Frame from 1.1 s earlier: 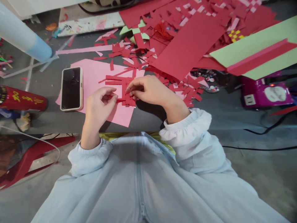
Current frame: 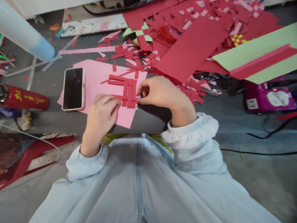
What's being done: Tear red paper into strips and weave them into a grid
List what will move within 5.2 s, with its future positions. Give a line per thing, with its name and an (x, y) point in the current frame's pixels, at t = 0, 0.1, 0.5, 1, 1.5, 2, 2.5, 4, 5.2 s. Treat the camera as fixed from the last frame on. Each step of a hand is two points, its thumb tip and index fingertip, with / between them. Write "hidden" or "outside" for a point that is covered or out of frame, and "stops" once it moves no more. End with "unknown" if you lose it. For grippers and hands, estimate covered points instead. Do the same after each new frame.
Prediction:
left hand: (120, 105)/(123, 104) (124, 109)/(126, 106) (133, 115)/(132, 107) (131, 115)/(131, 109) (132, 115)/(131, 108) (135, 114)/(133, 103) (134, 115)/(132, 104) (131, 114)/(132, 106) (130, 114)/(132, 106)
right hand: (141, 101)/(140, 98) (141, 101)/(140, 99) (139, 100)/(140, 100) (137, 97)/(140, 100) (137, 93)/(138, 96) (137, 93)/(138, 95) (134, 93)/(133, 94) (134, 96)/(137, 98) (136, 90)/(137, 86)

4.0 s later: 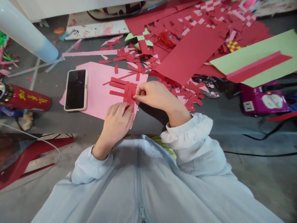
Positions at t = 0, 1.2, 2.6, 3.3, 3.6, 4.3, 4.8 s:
woven red paper strip grid: (129, 91) (127, 93) (117, 94) (120, 73) (129, 76) (125, 79) (126, 81)
left hand: (133, 115)/(133, 106) (132, 115)/(134, 107) (124, 100)/(117, 87) (123, 79)/(118, 70) (132, 83)/(130, 78) (131, 86)/(131, 88) (133, 87)/(132, 95)
right hand: (136, 97)/(138, 99) (137, 92)/(138, 87) unknown

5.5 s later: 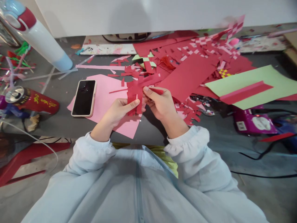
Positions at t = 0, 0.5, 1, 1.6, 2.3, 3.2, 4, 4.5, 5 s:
woven red paper strip grid: (136, 92) (137, 93) (140, 97) (141, 97) (140, 99) (141, 96) (137, 93) (136, 91) (135, 93)
left hand: (144, 99)/(143, 105) (141, 100)/(140, 107) (143, 106)/(138, 108) (141, 105)/(135, 105) (142, 108)/(137, 109) (141, 102)/(136, 109) (137, 97)/(132, 105) (138, 98)/(135, 104) (141, 101)/(137, 109)
right hand: (143, 88)/(143, 93) (151, 81)/(147, 85) (146, 89)/(148, 90) (146, 89)/(149, 88) (143, 90)/(146, 91) (145, 87)/(148, 89) (143, 93)/(146, 89) (143, 93)/(149, 86) (142, 92)/(148, 86)

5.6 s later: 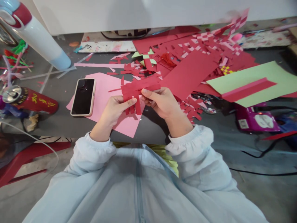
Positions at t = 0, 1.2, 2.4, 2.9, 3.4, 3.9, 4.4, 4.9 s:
left hand: (140, 99)/(138, 105) (140, 97)/(135, 99) (129, 90)/(126, 94) (132, 92)/(128, 98) (132, 93)/(129, 99) (131, 90)/(130, 96) (133, 94)/(130, 98) (133, 92)/(130, 97)
right hand: (141, 91)/(143, 96) (143, 87)/(146, 93) (134, 99)/(137, 98) (132, 102)/(137, 104) (131, 104)/(139, 106) (130, 102)/(134, 103) (132, 100)/(138, 101) (145, 85)/(142, 91)

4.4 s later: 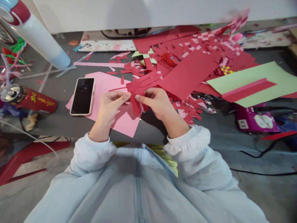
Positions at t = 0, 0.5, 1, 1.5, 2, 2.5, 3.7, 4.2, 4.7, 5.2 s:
left hand: (134, 93)/(130, 97) (133, 92)/(130, 97) (138, 95)/(136, 103) (138, 97)/(134, 101) (134, 94)/(131, 98) (133, 93)/(130, 96) (131, 92)/(129, 92) (134, 93)/(132, 95) (135, 94)/(132, 98) (139, 97)/(136, 102)
right hand: (132, 99)/(138, 100) (145, 85)/(142, 90) (146, 83)/(150, 90) (143, 87)/(145, 90) (142, 89)/(143, 93) (134, 97)/(138, 97) (134, 99)/(139, 99) (134, 99)/(138, 97) (138, 92)/(141, 97) (141, 90)/(143, 93)

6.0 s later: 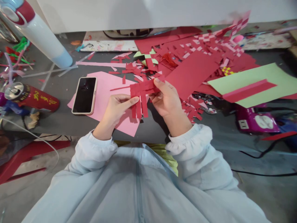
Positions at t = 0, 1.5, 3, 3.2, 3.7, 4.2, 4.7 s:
woven red paper strip grid: (141, 92) (146, 96) (147, 96) (147, 96) (147, 94) (141, 94) (140, 93)
left hand: (142, 97)/(137, 105) (144, 104)/(133, 98) (142, 97)/(135, 100) (140, 97)/(135, 99) (139, 97)/(134, 96) (135, 92)/(130, 92) (135, 91)/(130, 90)
right hand: (154, 78)/(153, 86) (139, 98)/(139, 96) (145, 87)/(146, 91) (147, 84)/(148, 90) (150, 81)/(150, 89) (135, 102)/(145, 105) (135, 100)/(152, 104)

